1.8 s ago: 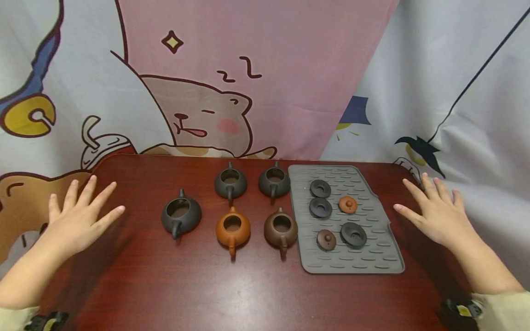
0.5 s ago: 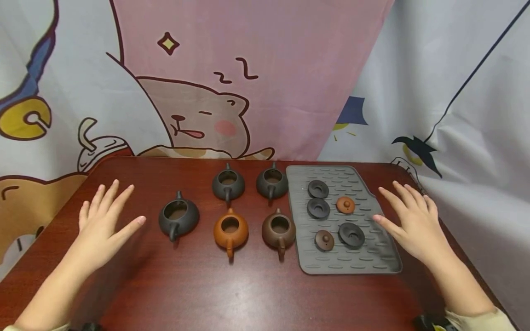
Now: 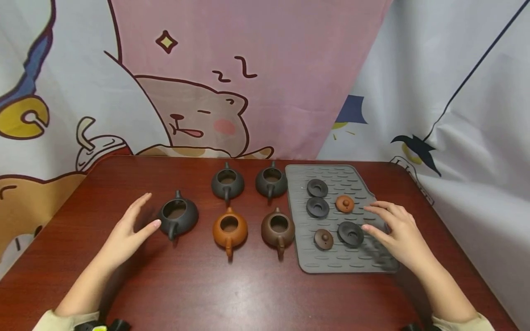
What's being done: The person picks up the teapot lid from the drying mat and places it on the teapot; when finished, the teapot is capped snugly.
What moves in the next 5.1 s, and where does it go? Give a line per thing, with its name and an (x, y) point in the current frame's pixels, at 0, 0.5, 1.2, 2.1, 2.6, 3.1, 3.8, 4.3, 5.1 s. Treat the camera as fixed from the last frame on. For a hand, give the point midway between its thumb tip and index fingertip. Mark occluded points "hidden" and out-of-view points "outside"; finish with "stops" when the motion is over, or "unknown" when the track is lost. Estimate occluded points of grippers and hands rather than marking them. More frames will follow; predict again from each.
large dark gray teapot lid: (350, 234) (350, 234) (349, 234) (349, 229) (331, 225) (296, 218) (246, 213) (213, 209) (178, 201)
left hand: (160, 207) (172, 219) stops
right hand: (370, 219) (362, 232) (359, 232) (358, 229) (340, 225) (304, 218) (252, 212) (218, 207) (182, 198)

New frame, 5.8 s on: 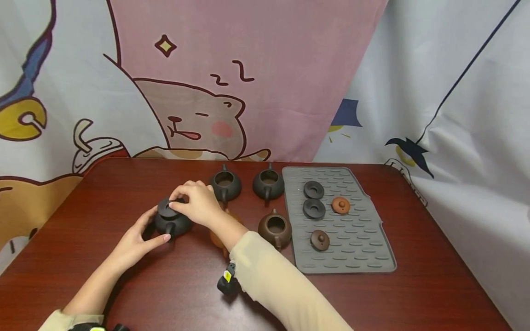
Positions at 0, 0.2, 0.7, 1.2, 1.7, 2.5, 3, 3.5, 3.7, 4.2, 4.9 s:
left hand: (170, 221) (170, 221) (169, 221) (169, 221) (169, 220) (167, 217) (172, 213) (198, 221) (210, 224) (226, 229) (230, 233)
right hand: (174, 203) (175, 205) (174, 207) (183, 198) (207, 198) (269, 200) (302, 201) (334, 198) (342, 196) (349, 199) (350, 203)

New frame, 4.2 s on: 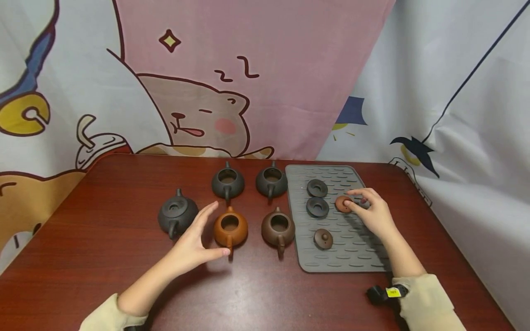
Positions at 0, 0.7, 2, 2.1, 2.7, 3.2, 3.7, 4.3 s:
orange teapot lid: (344, 203) (344, 203) (337, 201) (334, 200) (317, 202) (289, 205) (258, 210) (236, 217)
right hand: (353, 198) (353, 202) (345, 199) (343, 199) (325, 201) (296, 204) (265, 210) (242, 215)

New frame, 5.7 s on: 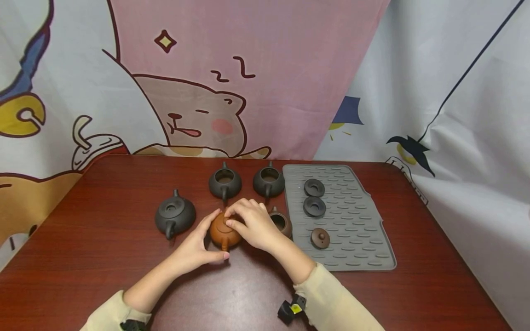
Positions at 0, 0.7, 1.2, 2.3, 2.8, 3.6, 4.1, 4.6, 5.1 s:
brown teapot lid: (320, 238) (320, 238) (320, 238) (320, 238) (320, 238) (320, 238) (319, 238) (319, 236) (314, 229)
right hand: (231, 221) (245, 216) (273, 220) (332, 227) (331, 235) (329, 238) (328, 238) (329, 235) (321, 229)

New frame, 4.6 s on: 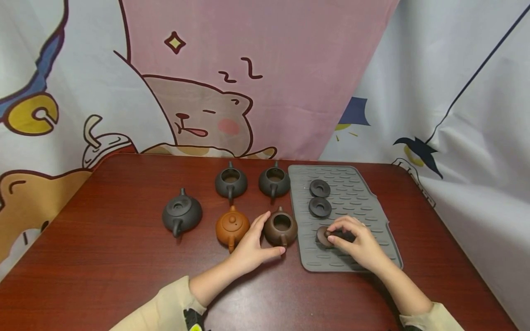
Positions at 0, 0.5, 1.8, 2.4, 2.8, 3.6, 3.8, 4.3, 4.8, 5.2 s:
brown teapot lid: (325, 236) (320, 229) (284, 221) stops
right hand: (335, 236) (327, 230) (292, 220) (287, 221) (289, 219) (324, 197) (327, 199) (327, 203) stops

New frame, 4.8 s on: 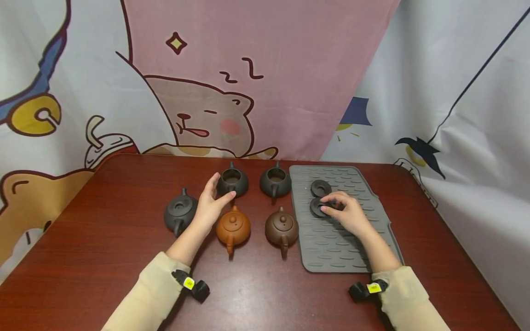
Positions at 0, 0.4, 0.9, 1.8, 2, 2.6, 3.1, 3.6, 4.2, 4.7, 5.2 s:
small dark gray teapot lid: (321, 207) (321, 207) (318, 201) (280, 173) (271, 171) (243, 169) (235, 170) (231, 174) stops
right hand: (327, 205) (327, 205) (324, 199) (286, 170) (276, 167) (248, 165) (239, 166) (235, 169) (235, 172) (243, 166) (262, 165)

